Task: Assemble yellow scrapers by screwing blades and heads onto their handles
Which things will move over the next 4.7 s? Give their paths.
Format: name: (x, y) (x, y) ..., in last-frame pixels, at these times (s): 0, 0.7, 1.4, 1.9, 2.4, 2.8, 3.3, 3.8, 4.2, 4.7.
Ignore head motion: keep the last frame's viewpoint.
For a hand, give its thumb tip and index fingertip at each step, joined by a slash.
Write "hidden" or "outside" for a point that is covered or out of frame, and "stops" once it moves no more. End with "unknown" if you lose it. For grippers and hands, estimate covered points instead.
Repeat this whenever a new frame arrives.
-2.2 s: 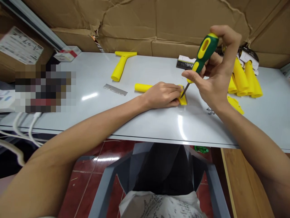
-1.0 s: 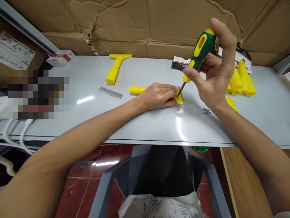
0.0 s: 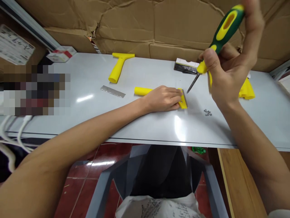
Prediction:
green and yellow screwdriver: (215, 48) (196, 68) (195, 68) (202, 69) (198, 66) (227, 49) (199, 65) (196, 65) (197, 67) (201, 69)
right hand: (217, 59)/outside (197, 75)/(208, 37) (197, 79)/(197, 35) (182, 71)/(209, 50) (182, 73)/(201, 45) (181, 81)/(190, 36) (197, 69)/(204, 40) (200, 72)/(198, 38) (191, 84)/(199, 40) (195, 72)/(205, 48)

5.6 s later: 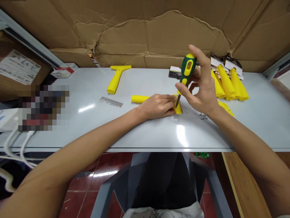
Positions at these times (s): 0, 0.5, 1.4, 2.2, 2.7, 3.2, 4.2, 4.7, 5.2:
green and yellow screwdriver: (185, 78) (203, 63) (184, 75) (184, 78) (183, 78) (186, 76) (194, 73) (188, 78) (187, 79)
yellow scraper with blade: (157, 102) (158, 101) (157, 101) (156, 100) (157, 97) (159, 95) stops
left hand: (175, 107)/(174, 107) (175, 106)/(172, 109) (175, 106)/(171, 108) (174, 104)/(167, 102) (163, 99)/(167, 95) (165, 99)/(169, 94) (165, 98)/(170, 95) stops
right hand: (172, 92)/(185, 51) (205, 66)/(219, 28) (188, 80)/(188, 49) (186, 84)/(190, 55) (183, 87)/(191, 58) (177, 86)/(194, 57) (193, 68)/(209, 51) (183, 81)/(195, 57) (184, 83)/(194, 57)

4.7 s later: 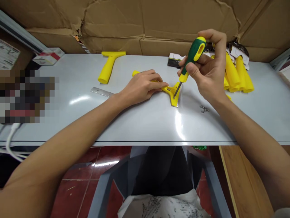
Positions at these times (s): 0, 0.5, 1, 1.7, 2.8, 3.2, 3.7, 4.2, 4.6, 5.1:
green and yellow screwdriver: (189, 64) (188, 66) (185, 68) (195, 69) (187, 64) (190, 62) (185, 67) (184, 68) (187, 67) (205, 52)
right hand: (184, 68)/(198, 39) (184, 70)/(197, 39) (187, 71)/(196, 40) (176, 73)/(202, 49) (194, 69)/(194, 34) (195, 66)/(201, 31) (190, 71)/(191, 38) (183, 83)/(188, 42) (179, 76)/(187, 42) (200, 57)/(218, 8)

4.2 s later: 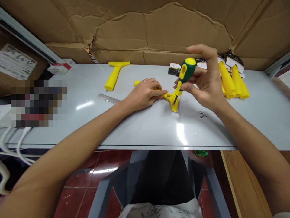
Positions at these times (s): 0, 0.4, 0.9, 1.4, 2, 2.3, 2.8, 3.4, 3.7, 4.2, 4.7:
green and yellow screwdriver: (182, 79) (185, 77) (200, 65) (184, 79) (182, 79) (182, 78) (184, 75) (186, 75) (184, 74) (186, 71) (193, 86)
right hand: (181, 92)/(186, 58) (178, 85)/(185, 57) (196, 70)/(209, 31) (190, 81)/(186, 50) (186, 83)/(180, 52) (182, 81)/(182, 55) (182, 76)/(186, 52) (183, 71)/(190, 48) (182, 69)/(187, 46) (188, 70)/(193, 41) (190, 86)/(185, 78)

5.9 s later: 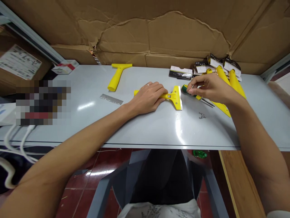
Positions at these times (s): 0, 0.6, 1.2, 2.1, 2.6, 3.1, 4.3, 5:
left hand: (165, 97)/(166, 95) (168, 99)/(170, 96) (170, 99)/(170, 97) (164, 100)/(178, 95) (163, 99)/(177, 95) (166, 97)/(175, 89) (181, 101)/(175, 95) (177, 101)/(173, 97)
right hand: (187, 93)/(189, 93) (177, 92)/(181, 93) (174, 93)/(182, 88) (178, 96)/(178, 88) (203, 112)/(206, 113) (197, 102)/(197, 106) (180, 85)/(178, 91) (174, 90)/(181, 80)

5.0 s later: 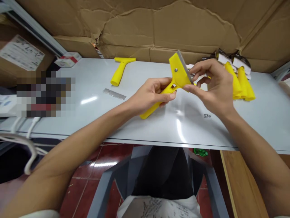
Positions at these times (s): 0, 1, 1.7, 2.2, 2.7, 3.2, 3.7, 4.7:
green and yellow screwdriver: (201, 92) (201, 92) (201, 92) (201, 92) (200, 91) (211, 64) (202, 69) (196, 68)
yellow scraper with blade: (167, 92) (158, 93) (159, 96) (155, 97) (156, 95) (159, 89) stops
left hand: (183, 98)/(178, 94) (173, 94)/(167, 94) (168, 98)/(171, 96) (168, 99)/(166, 102) (171, 97)/(165, 102) (174, 93)/(167, 99) (176, 94)/(166, 98) (173, 94)/(168, 98)
right hand: (180, 87)/(188, 76) (174, 97)/(176, 91) (182, 99)/(175, 96) (187, 101)/(175, 99) (196, 92)/(192, 83) (208, 65)/(227, 39) (200, 72)/(220, 45) (198, 80)/(218, 37)

